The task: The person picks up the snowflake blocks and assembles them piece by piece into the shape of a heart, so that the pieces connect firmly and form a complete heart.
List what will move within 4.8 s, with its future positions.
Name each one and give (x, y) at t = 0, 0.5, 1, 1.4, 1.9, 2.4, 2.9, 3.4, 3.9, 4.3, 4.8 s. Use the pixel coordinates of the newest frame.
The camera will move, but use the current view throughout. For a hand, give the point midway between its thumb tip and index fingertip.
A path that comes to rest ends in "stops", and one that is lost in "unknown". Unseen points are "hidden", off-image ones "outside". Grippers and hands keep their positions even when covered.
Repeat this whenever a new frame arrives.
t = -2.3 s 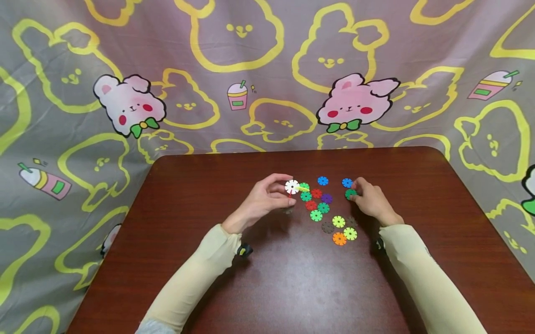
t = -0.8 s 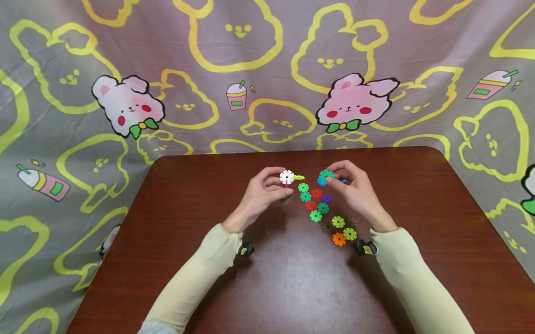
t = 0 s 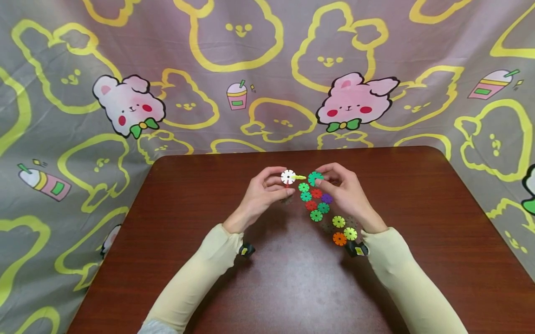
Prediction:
teal snowflake block: (315, 178) (312, 179) (311, 179) (311, 182) (311, 181) (310, 181) (309, 179) (303, 179) stops
right hand: (316, 177) (313, 177) (311, 177) (311, 179) (311, 178) (311, 179) (317, 175) (340, 173) (351, 185) (348, 184) (348, 190)

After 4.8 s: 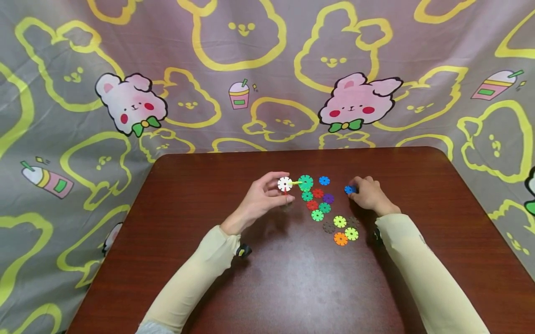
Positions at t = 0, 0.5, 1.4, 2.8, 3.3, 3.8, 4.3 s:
blue snowflake block: (349, 189) (351, 192) (348, 193) (324, 184) (318, 183) stops
right hand: (350, 190) (352, 194) (349, 192) (325, 186) (317, 187) stops

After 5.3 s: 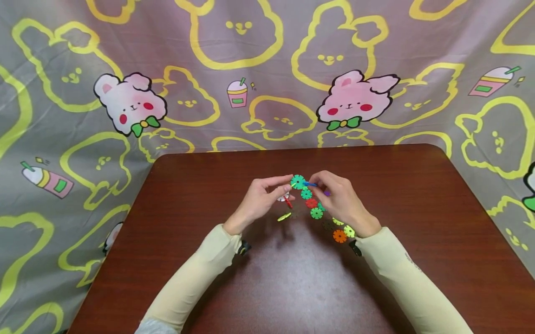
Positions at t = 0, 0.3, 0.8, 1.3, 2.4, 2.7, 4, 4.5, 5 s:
chain of white, yellow and red snowflake blocks: (284, 196) (283, 199) (283, 200) (281, 198) (273, 197) (272, 196) (271, 194) (270, 191) (269, 189)
teal snowflake block: (298, 182) (298, 184) (299, 186) (299, 186) (290, 187) (290, 188) (289, 184) (288, 181) (285, 178)
blue snowflake block: (310, 185) (310, 186) (307, 187) (309, 188) (300, 190) (300, 192) (300, 188) (298, 182) (296, 179)
purple snowflake block: (327, 193) (327, 193) (327, 193) (327, 193) (327, 193) (327, 193) (331, 194) (328, 185) (316, 182)
right hand: (310, 189) (310, 190) (309, 193) (309, 192) (332, 196) (328, 197) (335, 193) (331, 184) (319, 181)

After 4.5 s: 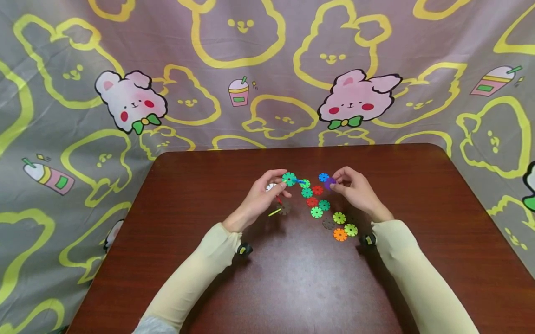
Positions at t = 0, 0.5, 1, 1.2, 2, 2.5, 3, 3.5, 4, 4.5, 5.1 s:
purple snowflake block: (329, 184) (319, 180) (312, 181) (311, 181) (307, 184) (307, 186) (307, 188) (307, 185) (310, 185) (305, 181) (305, 181)
right hand: (332, 183) (320, 179) (314, 181) (313, 181) (309, 183) (309, 185) (307, 187) (308, 183) (312, 180) (329, 172) (324, 182)

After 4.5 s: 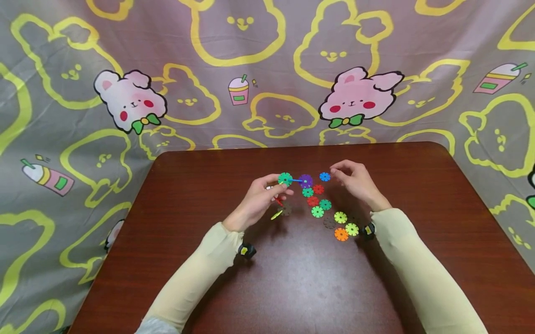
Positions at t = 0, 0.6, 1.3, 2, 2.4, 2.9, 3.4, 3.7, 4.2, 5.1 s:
blue snowflake block: (324, 176) (323, 177) (331, 187) (332, 188) (326, 178) (322, 177) (318, 177) (316, 177) (315, 178) (312, 182)
right hand: (330, 172) (325, 182) (329, 189) (329, 189) (325, 182) (319, 182) (316, 181) (314, 181) stops

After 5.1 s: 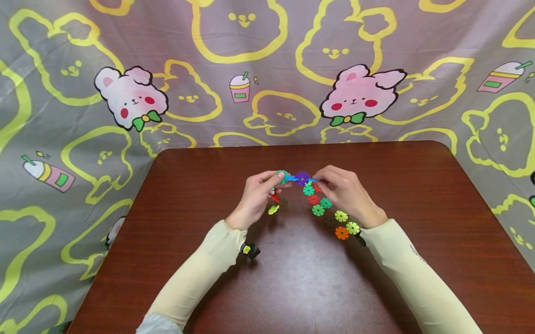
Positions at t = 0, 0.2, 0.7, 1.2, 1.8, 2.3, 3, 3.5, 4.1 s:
right hand: (314, 184) (315, 184) (311, 185) (314, 182) (314, 182) (315, 183) (326, 202) stops

